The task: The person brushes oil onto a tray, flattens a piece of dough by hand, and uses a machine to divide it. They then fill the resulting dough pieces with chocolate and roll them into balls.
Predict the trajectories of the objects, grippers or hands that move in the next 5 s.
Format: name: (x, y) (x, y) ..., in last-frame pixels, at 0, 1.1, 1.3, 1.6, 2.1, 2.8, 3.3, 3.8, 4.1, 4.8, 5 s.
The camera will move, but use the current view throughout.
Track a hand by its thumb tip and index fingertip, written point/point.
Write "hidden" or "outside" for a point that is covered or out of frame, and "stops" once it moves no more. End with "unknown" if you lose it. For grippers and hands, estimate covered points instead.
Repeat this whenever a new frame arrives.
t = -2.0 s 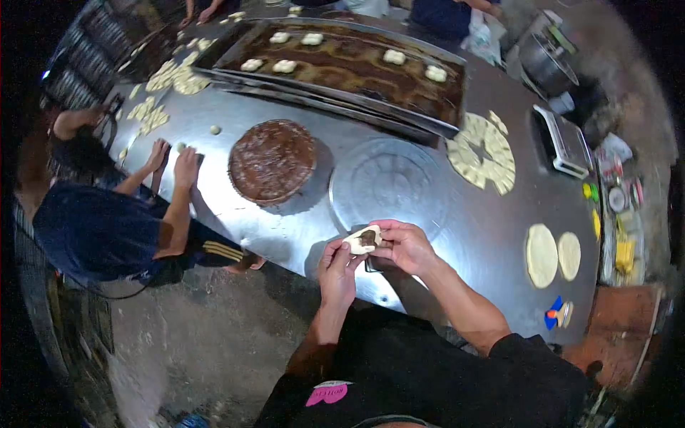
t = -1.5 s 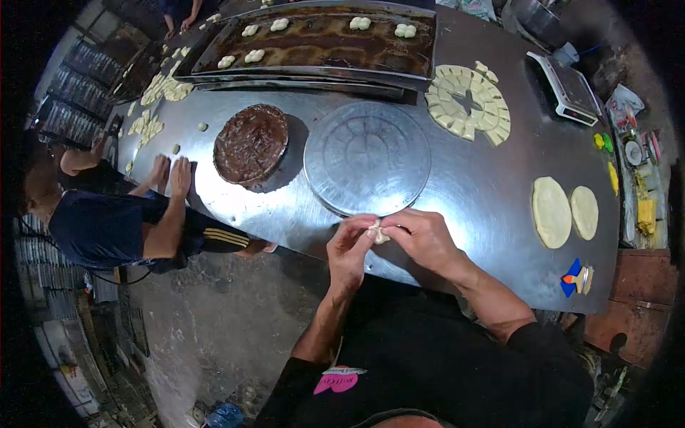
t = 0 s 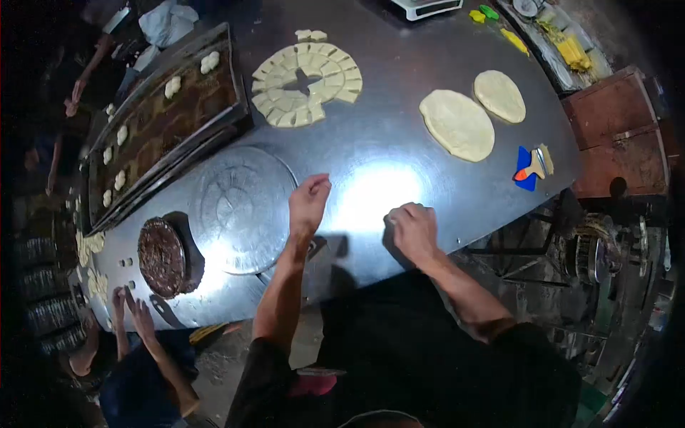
small dough piece: hidden hidden (378, 211) (369, 200) (354, 183) stops
small dough piece: hidden (269, 260) (253, 280) (303, 255) (277, 256) (209, 275) (180, 283) (230, 280) (246, 296) (240, 288) (264, 269)
left hand: (328, 183)/(327, 175) (261, 262)/(255, 249) (245, 277)/(241, 265) (297, 258)/(296, 249) (256, 270)/(261, 253) (220, 330)/(217, 323) (195, 311)/(195, 300) (219, 297)/(218, 290) (237, 306)/(231, 299) (230, 293)/(234, 277) (265, 275)/(265, 255)
right hand: (396, 223)/(389, 219) (372, 213)/(369, 211) (373, 212)/(372, 199) (337, 206)/(332, 188) (270, 264)/(260, 250) (170, 281)/(162, 286) (174, 284)/(168, 287) (233, 287)/(220, 272) (245, 301)/(233, 291) (230, 294)/(225, 288) (264, 286)/(262, 282)

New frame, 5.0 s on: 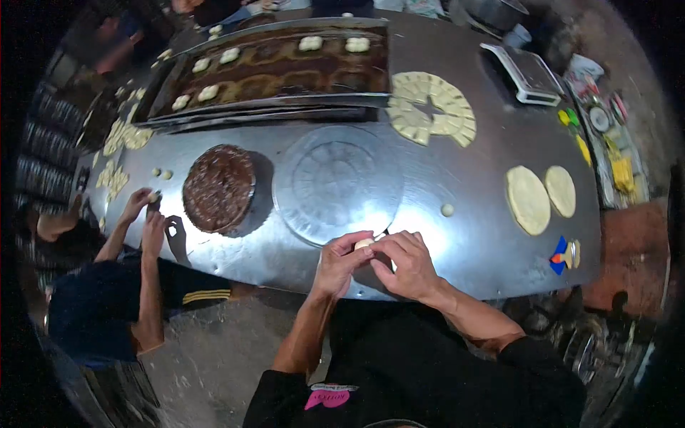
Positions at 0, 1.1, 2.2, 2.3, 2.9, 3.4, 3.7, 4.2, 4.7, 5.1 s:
small dough piece: (365, 246) hidden (458, 218) stops
small dough piece: hidden (416, 128) (406, 243) (381, 243) (286, 225) (229, 212) (268, 235) (378, 256) (345, 253) (385, 242)
left hand: (371, 251)/(374, 233) (432, 139)/(426, 133) (397, 241)/(396, 233) (366, 238)/(373, 230) (274, 260)/(267, 245) (246, 257)/(249, 246) (258, 248)/(261, 242) (371, 260)/(367, 251) (339, 253)/(345, 238) (388, 244)/(394, 231)
right hand: (377, 258)/(380, 254) (476, 256)/(477, 255) (414, 242)/(410, 235) (391, 239)/(384, 227) (232, 205)/(213, 198) (232, 212)/(220, 211) (267, 231)/(256, 227) (394, 259)/(386, 245) (359, 258)/(357, 249) (401, 246)/(405, 244)

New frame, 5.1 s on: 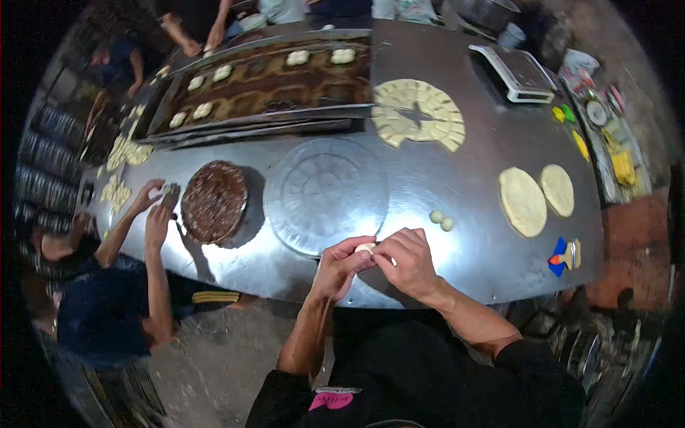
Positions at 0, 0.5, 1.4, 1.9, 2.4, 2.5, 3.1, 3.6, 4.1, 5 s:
small dough piece: (365, 250) (473, 259) (470, 246) (468, 238) (439, 202) stops
small dough piece: hidden hidden (412, 161) (389, 272) (413, 252) (422, 254) (285, 233) (222, 221) (233, 248) (392, 269)
left hand: (367, 253)/(374, 240) (441, 260)/(435, 253) (407, 157)/(408, 153) (391, 265)/(387, 258) (413, 254)/(409, 245) (417, 253)/(415, 244) (302, 268)/(286, 251) (249, 308)/(247, 301) (235, 263)/(239, 253) (390, 268)/(393, 255)
right hand: (379, 254)/(382, 252) (477, 274)/(474, 269) (474, 263)/(474, 263) (469, 237)/(473, 229) (422, 248)/(418, 235) (426, 254)/(423, 246) (283, 235)/(279, 212) (225, 218)/(212, 219) (233, 243)/(222, 242) (401, 267)/(401, 259)

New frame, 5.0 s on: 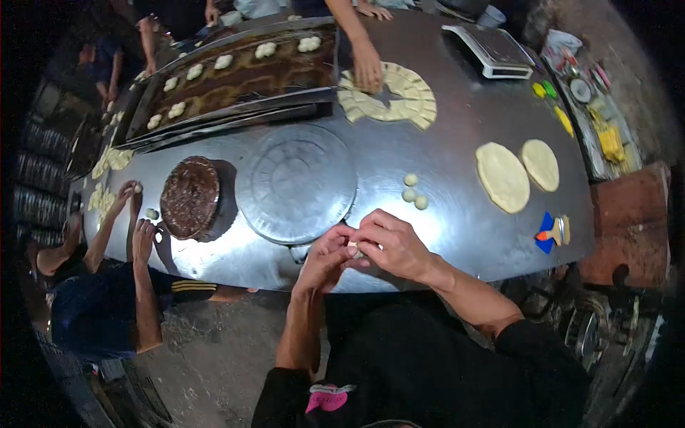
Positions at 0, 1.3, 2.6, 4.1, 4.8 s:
small dough piece: (409, 195) (409, 195) (416, 196) (303, 83) (277, 82)
small dough piece: (421, 202) (421, 202) (425, 200) (302, 83) (288, 80)
small dough piece: (411, 180) (411, 180) (420, 188) (295, 74) (277, 75)
small dough piece: (354, 248) hidden (431, 189) (298, 73) (288, 73)
left hand: (353, 247)/(356, 234) (377, 259)/(375, 250) (417, 204)/(430, 172) (235, 280)/(236, 273) (234, 284)/(233, 275)
right hand: (363, 245)/(362, 236) (461, 235)/(461, 235) (425, 208)/(437, 176) (296, 84)/(298, 76) (276, 221)/(280, 208)

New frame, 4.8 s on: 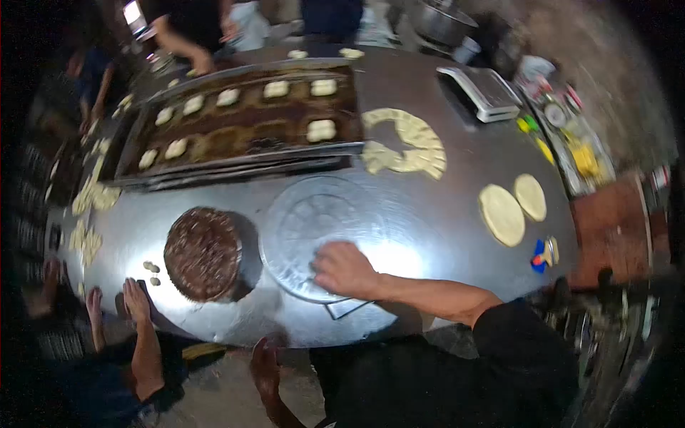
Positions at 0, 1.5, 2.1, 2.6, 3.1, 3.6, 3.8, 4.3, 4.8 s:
round metal tray: (323, 239) (448, 272) (426, 268) (445, 266) (452, 264) (446, 264) (444, 261) (459, 265) (459, 265)
pastry brush with orange-tipped handle: (547, 255) (547, 255) (554, 245) (474, 237) (479, 308) (486, 269) (460, 231) (553, 245) (552, 246)
left hand: (272, 348)/(266, 337) (417, 283)/(414, 264) (407, 267)/(400, 252) (416, 249)/(412, 241) (418, 245)/(413, 236) (414, 246)/(409, 236) (411, 245)/(407, 235) (500, 199)/(500, 189) (524, 197)/(521, 191)
right hand: (322, 283)/(325, 270) (509, 310)/(491, 318) (552, 246)/(553, 242) (471, 262)/(468, 253) (493, 305)/(491, 304) (490, 272)/(489, 267) (464, 245)/(463, 241) (552, 248)/(553, 242) (529, 213)/(527, 208)

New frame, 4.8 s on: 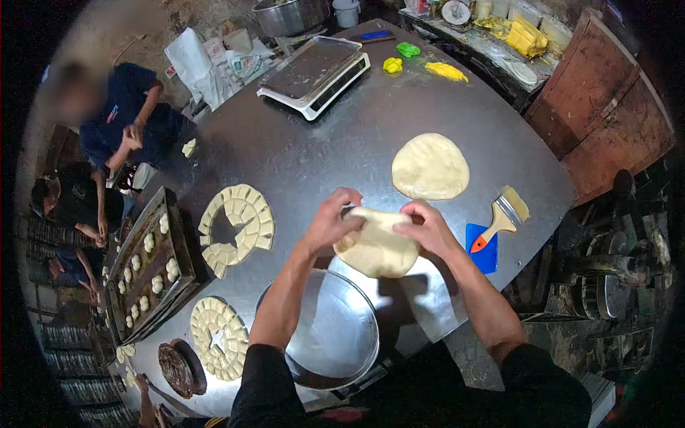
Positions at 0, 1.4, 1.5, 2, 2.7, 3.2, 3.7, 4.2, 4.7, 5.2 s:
round metal tray: (318, 327) (318, 327) (318, 327) (356, 346) (380, 339) (390, 331) (366, 332) (362, 336) (360, 342) (364, 351)
large flat dough round: (377, 242) (327, 336) (331, 337) (357, 341) (378, 336) (387, 327) (363, 334) (363, 336) (361, 340) (366, 346)
left hand: (365, 218)/(362, 205) (319, 354)/(307, 330) (324, 345)/(315, 322) (349, 336)/(340, 308) (366, 339)/(366, 315) (347, 302)/(350, 282) (312, 300)/(314, 284) (350, 322)/(353, 301) (350, 327)/(346, 303) (364, 330)/(368, 307)
right hand: (394, 230)/(397, 215) (303, 328)/(307, 306) (318, 337)/(329, 315) (356, 330)/(364, 306) (383, 327)/(398, 305) (377, 306)/(384, 283) (331, 330)/(336, 301) (358, 314)/(362, 291) (365, 315)/(373, 292) (372, 336)/(393, 314)

